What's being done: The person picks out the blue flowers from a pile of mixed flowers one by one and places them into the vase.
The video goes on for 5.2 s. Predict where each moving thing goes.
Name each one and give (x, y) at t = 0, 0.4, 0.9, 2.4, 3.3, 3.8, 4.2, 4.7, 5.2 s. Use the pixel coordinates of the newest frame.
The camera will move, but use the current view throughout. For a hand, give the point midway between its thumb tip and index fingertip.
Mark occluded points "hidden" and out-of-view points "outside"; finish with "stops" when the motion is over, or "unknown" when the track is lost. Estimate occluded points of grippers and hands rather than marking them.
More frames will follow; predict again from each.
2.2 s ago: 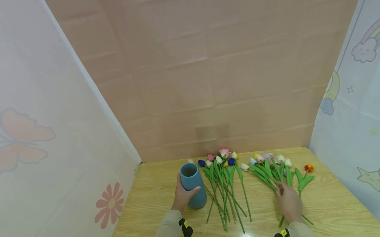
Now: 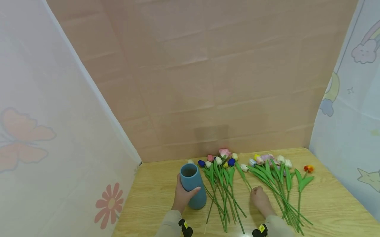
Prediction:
pale yellow tulip: hidden (243, 166) (239, 157) (286, 176) stops
yellow tulip with pink tinge: (231, 180) (231, 180) (231, 180) (231, 180) (231, 180) (231, 180) (231, 180) (232, 181) (239, 178)

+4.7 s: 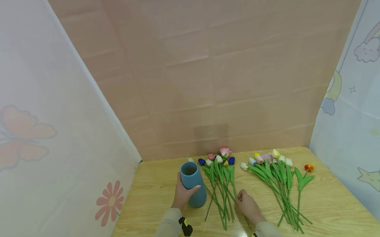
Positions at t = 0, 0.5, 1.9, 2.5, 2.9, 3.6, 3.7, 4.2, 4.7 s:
yellow tulip with pink tinge: (232, 180) (239, 177) (277, 152) (276, 174) stops
right hand: (242, 202) (254, 195) (292, 177) (291, 195) (287, 193) (242, 192) (237, 194) (228, 207) (239, 201)

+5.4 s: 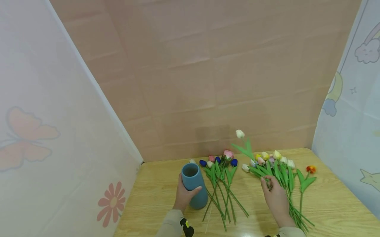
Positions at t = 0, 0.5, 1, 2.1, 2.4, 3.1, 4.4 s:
white tulip: (253, 159) (277, 161) (285, 176) stops
white tulip: (207, 188) (207, 188) (207, 188) (207, 188) (207, 188) (206, 180) (263, 181)
right hand: (267, 180) (292, 185) (298, 197) (220, 198) (216, 203) (215, 192) (275, 199)

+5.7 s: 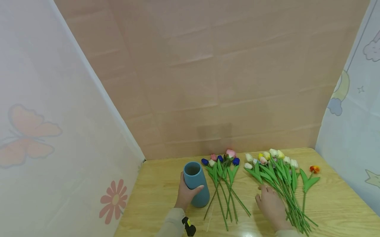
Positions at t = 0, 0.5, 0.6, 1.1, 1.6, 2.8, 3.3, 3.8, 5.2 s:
pink rose: (220, 179) (220, 179) (220, 179) (222, 180) (228, 178) (271, 162) (272, 177) stops
pink tulip: (224, 176) (224, 176) (224, 176) (224, 176) (224, 176) (224, 176) (224, 176) (224, 176) (232, 165)
right hand: (262, 195) (221, 200) (218, 201) (219, 202) (230, 194) (285, 187) (286, 198) (280, 198) (244, 179)

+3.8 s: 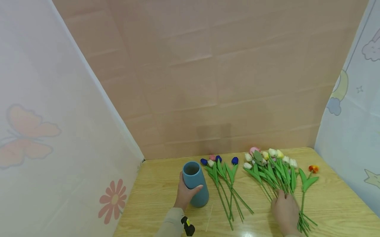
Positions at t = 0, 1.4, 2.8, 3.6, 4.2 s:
pink tulip: (224, 176) (231, 165) (277, 177) (275, 174) (275, 174)
right hand: (279, 198) (243, 179) (286, 196) (235, 190) (233, 190)

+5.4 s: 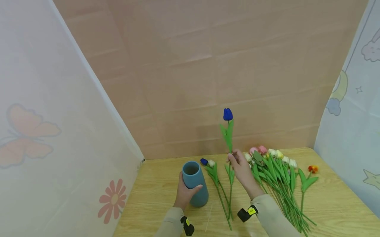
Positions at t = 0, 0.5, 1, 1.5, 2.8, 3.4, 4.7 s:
blue tulip: (229, 144) (222, 139) (222, 137) (215, 139) (195, 166) (188, 172) (188, 172)
right hand: (232, 155) (224, 148) (224, 143) (216, 141) (199, 165) (226, 174) unknown

